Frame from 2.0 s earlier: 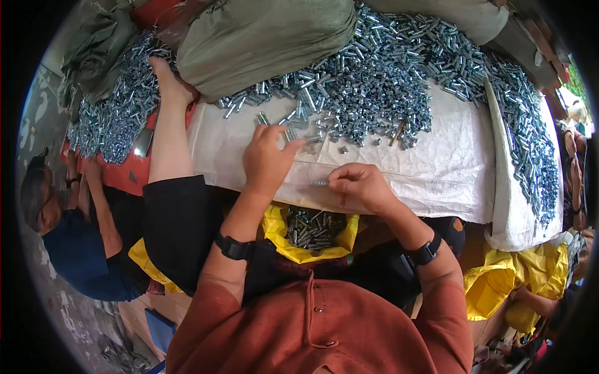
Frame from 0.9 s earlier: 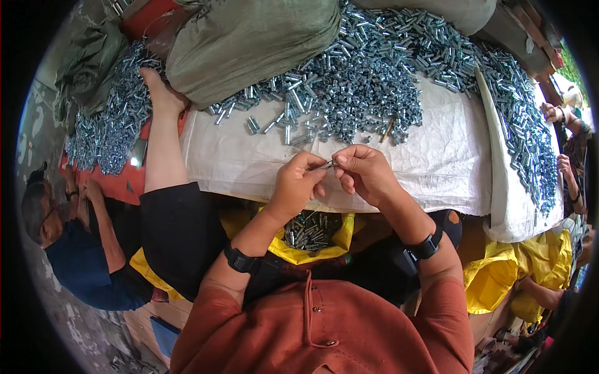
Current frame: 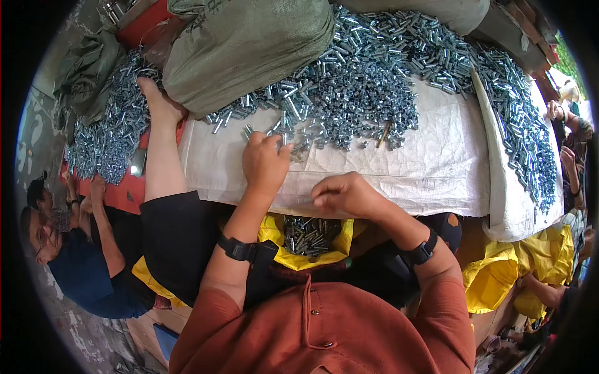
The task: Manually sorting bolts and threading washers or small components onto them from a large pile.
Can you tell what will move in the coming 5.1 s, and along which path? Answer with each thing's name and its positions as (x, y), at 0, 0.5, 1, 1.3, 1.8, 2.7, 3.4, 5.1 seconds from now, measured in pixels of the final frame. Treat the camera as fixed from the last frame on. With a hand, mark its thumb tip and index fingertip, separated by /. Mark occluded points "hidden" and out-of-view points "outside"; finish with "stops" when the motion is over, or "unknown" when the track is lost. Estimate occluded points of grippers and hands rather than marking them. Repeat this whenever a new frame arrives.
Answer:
silver bolt sleeve: hidden (297, 151) (329, 168) (329, 171) (330, 177) hidden hidden hidden
silver bolt sleeve: hidden hidden hidden hidden hidden (320, 158) (324, 170) (329, 165)
left hand: (285, 146)/(277, 139) (300, 153)/(298, 147) (326, 175)/(325, 168) (327, 177)/(325, 170) (326, 179)/(327, 176) (317, 166)/(316, 158) (324, 176)/(320, 169) (325, 170)/(323, 164)
right hand: (321, 193)/(320, 190) (349, 151)/(360, 150) (344, 159)/(336, 161) (342, 162)/(338, 164) (334, 173)/(328, 169) (349, 155)/(348, 151) (338, 160)/(334, 161) (343, 156)/(338, 158)

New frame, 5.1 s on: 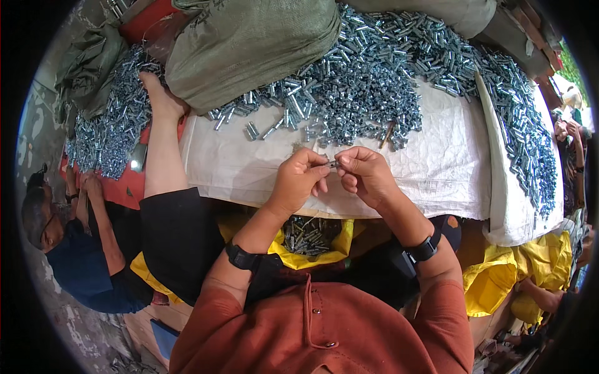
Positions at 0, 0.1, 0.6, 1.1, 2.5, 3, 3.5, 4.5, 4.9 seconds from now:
silver bolt sleeve: (268, 134) (268, 134) (268, 134) (268, 134) (324, 158) (317, 157) (329, 165) hidden hidden
left hand: (326, 169)/(325, 164) (325, 169)/(324, 164) (321, 169)/(320, 169) (315, 157)/(315, 156) (320, 163)/(320, 158) (316, 162)/(316, 155) (326, 170)/(325, 164) (302, 141)/(311, 125) (310, 143)/(309, 126)
right hand: (345, 156)/(340, 158) (345, 157)/(341, 160) (336, 162)/(330, 163) (336, 163)/(333, 162) (339, 154)/(336, 151) (343, 163)/(338, 152) (342, 154)/(340, 159) (328, 189)/(326, 187) (349, 148)/(355, 140)

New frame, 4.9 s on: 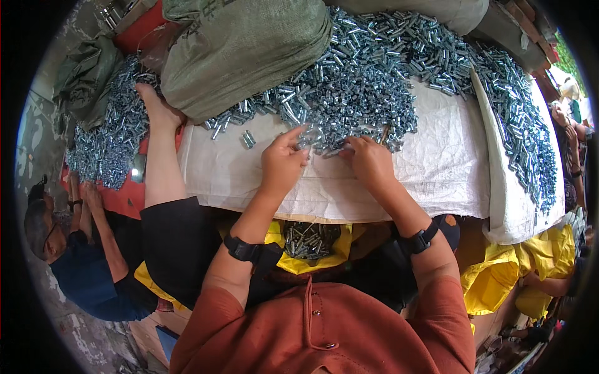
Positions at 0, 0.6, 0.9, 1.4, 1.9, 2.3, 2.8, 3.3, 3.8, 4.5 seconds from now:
silver bolt sleeve: (299, 147) (308, 159) (316, 163) (332, 168) (334, 172) hidden hidden hidden hidden hidden
silver bolt sleeve: hidden hidden hidden hidden hidden (333, 153) (329, 158) (334, 166) (333, 168) hidden
left hand: (306, 149)/(305, 132) (310, 157)/(309, 157) (312, 160)/(312, 160) (325, 168)/(323, 165) (329, 165)/(327, 162) (335, 163)/(327, 156) (326, 165)/(324, 159) (326, 173)/(325, 167) (325, 176)/(323, 170) (286, 148)/(292, 134)
right hand: (346, 153)/(351, 144) (341, 153)/(345, 144) (346, 153)/(348, 143) (345, 162)/(341, 162) (340, 172)/(336, 168) (355, 154)/(356, 153) (359, 153)/(361, 151) (348, 159)/(343, 160) (345, 161)/(343, 164) (326, 180)/(321, 175)

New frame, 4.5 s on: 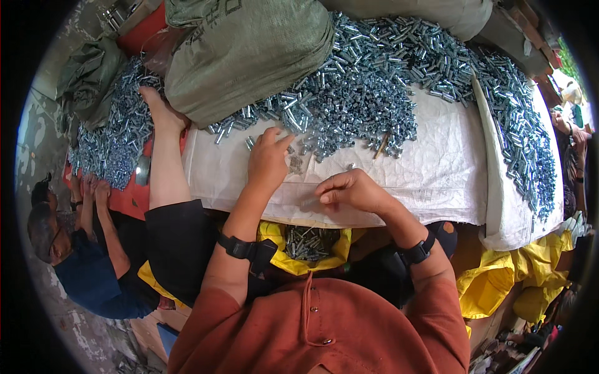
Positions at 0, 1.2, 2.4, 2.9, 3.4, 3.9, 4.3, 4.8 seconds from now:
silver bolt sleeve: (254, 143) (254, 143) (265, 148) (263, 154) (301, 176) (316, 187) (314, 191) hidden
left hand: (289, 153)/(295, 139) (316, 198)/(314, 191) (264, 155)/(267, 143) (273, 155)/(271, 151) (295, 166)/(297, 165) (308, 178)/(307, 179) (309, 183)/(307, 183) (310, 127)/(303, 110)
right hand: (327, 185)/(322, 180) (329, 183)/(328, 186) (337, 167)/(334, 160) (335, 164)/(336, 159) (330, 171)/(327, 167) (333, 176)/(329, 179) (327, 179)/(325, 184) (331, 193)/(330, 191)

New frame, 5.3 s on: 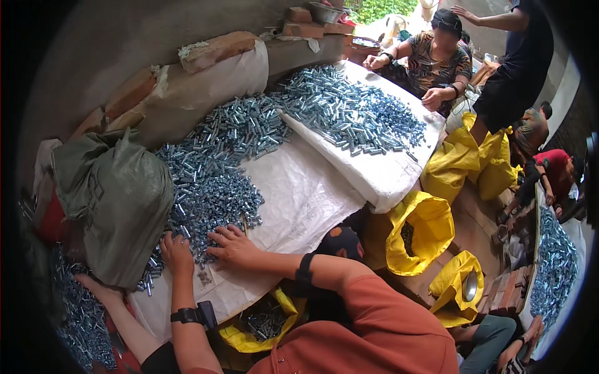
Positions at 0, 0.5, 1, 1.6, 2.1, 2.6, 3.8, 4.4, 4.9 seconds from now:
silver bolt sleeve: hidden hidden hidden hidden (206, 285) (233, 296) (259, 315) (261, 319) (262, 320)
small silver nut: hidden hidden hidden hidden (223, 264) (246, 286) (277, 308) (267, 316) (267, 316)
left hand: (185, 244)/(180, 238) (189, 265)/(185, 261) (196, 273)/(191, 268) (197, 276)/(192, 272) (212, 285)/(208, 281) (239, 300)/(232, 295) (260, 319)/(252, 307) (254, 320)/(251, 318) (257, 321)/(252, 320)
right hand: (219, 264)/(209, 252) (218, 270)/(214, 267) (223, 268)/(220, 265) (226, 262)/(220, 259) (230, 267)/(225, 262) (247, 288)/(245, 286) (281, 305)/(276, 303) (269, 309)/(266, 311) (267, 310)/(268, 312)

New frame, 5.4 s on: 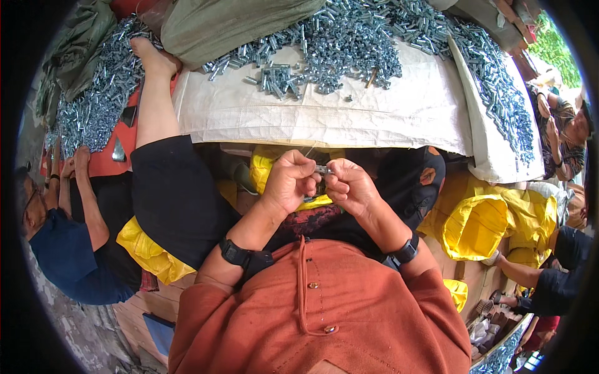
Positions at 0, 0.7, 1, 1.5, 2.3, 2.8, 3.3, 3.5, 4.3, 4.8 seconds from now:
silver bolt sleeve: hidden hidden hidden hidden (276, 96) (324, 125) (334, 128) (334, 128) (327, 125) hidden
small silver nut: (348, 98) (348, 98) (348, 98) (348, 98) (351, 96) (336, 119) (344, 122) (344, 122) hidden hidden
left hand: (311, 162)/(305, 164) (310, 163)/(304, 162) (309, 161)/(303, 161) (309, 156)/(303, 155) (278, 101)/(276, 95) (324, 132)/(319, 129) (331, 136)/(327, 132) (329, 135)/(326, 131) (318, 122)/(317, 118) (289, 87)/(286, 87)
right hand: (336, 163)/(333, 168) (332, 160)/(330, 162) (326, 158)/(325, 161) (323, 156)/(319, 159) (350, 104)/(353, 96) (343, 113)/(337, 114) (349, 118)/(347, 121) (349, 118)/(347, 121) (336, 121)/(332, 122) (341, 97)/(341, 91)

